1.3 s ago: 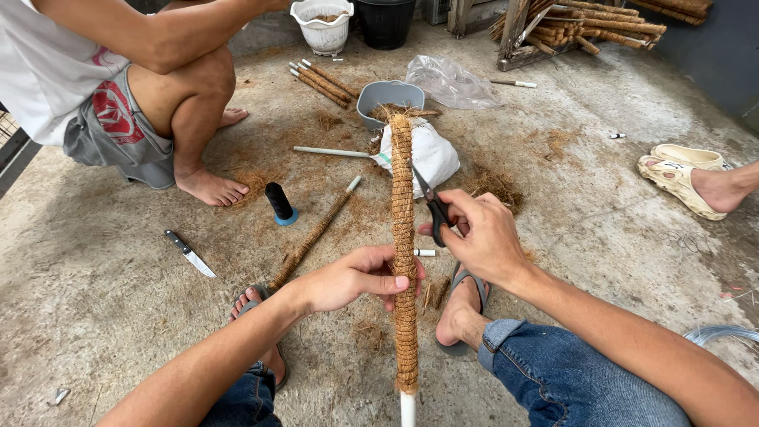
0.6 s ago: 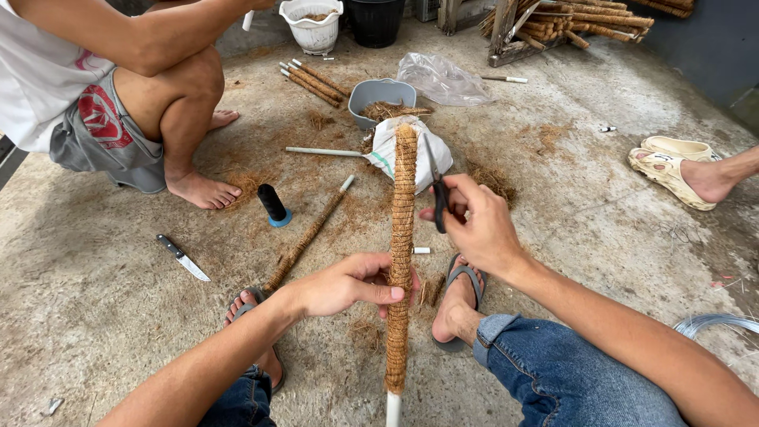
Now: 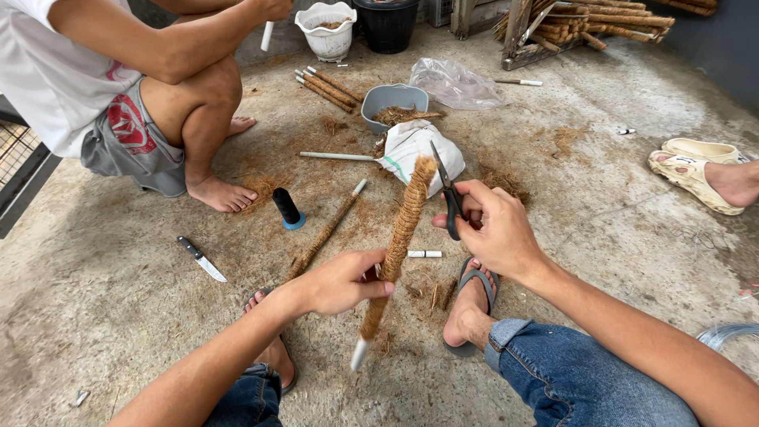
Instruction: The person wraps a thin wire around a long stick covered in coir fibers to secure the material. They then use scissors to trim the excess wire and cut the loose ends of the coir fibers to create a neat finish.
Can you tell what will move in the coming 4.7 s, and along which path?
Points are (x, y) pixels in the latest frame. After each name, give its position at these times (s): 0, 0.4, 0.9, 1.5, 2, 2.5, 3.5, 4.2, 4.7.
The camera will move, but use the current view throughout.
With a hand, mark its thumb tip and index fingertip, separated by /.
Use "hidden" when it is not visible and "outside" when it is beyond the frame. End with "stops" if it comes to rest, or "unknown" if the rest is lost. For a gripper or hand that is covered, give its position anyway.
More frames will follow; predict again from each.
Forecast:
coir-wrapped white pole: (390, 266) (368, 256) (336, 234) (322, 231) (328, 233) (330, 232) (302, 211) (378, 246) (398, 264)
black-handled scissors: (449, 195) (438, 208) (446, 213) (444, 216) (446, 209) (448, 206) (449, 210) (457, 202) (458, 179)
left hand: (392, 287)/(385, 278) (369, 279)/(349, 266) (335, 252)/(327, 236) (321, 246)/(317, 223) (325, 248)/(319, 228) (327, 249)/(321, 225) (318, 214)/(303, 217) (389, 263)/(369, 255) (411, 276)/(389, 269)
right hand: (445, 218)/(447, 198) (433, 241)/(444, 218) (431, 245)/(448, 213) (444, 237)/(443, 220) (434, 244)/(453, 213) (440, 235)/(457, 218) (441, 241)/(453, 218) (439, 233)/(461, 202) (450, 201)/(471, 168)

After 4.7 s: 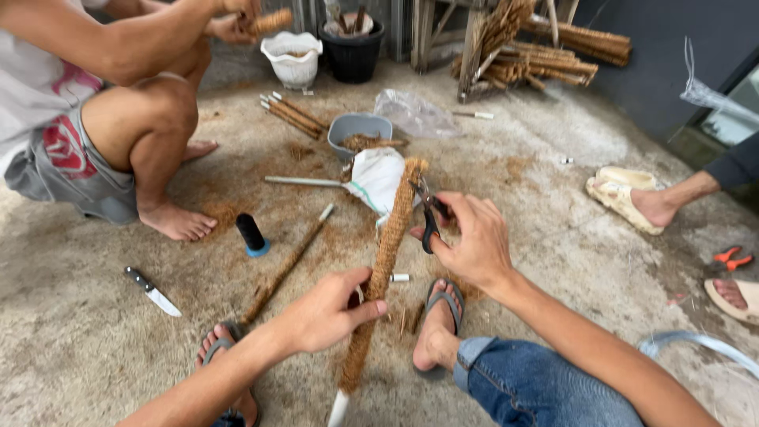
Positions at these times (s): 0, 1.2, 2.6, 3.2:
coir-wrapped white pole: (375, 294) (370, 301) (379, 313) (379, 310)
black-handled scissors: (428, 211) (459, 197) (439, 209) (444, 206)
left hand: (387, 305)/(366, 299) (388, 304)/(362, 297) (388, 313)/(402, 309) (387, 315)/(397, 313)
right hand: (422, 232)/(440, 201) (440, 220)/(462, 203) (441, 232)/(444, 204) (445, 227)/(445, 206)

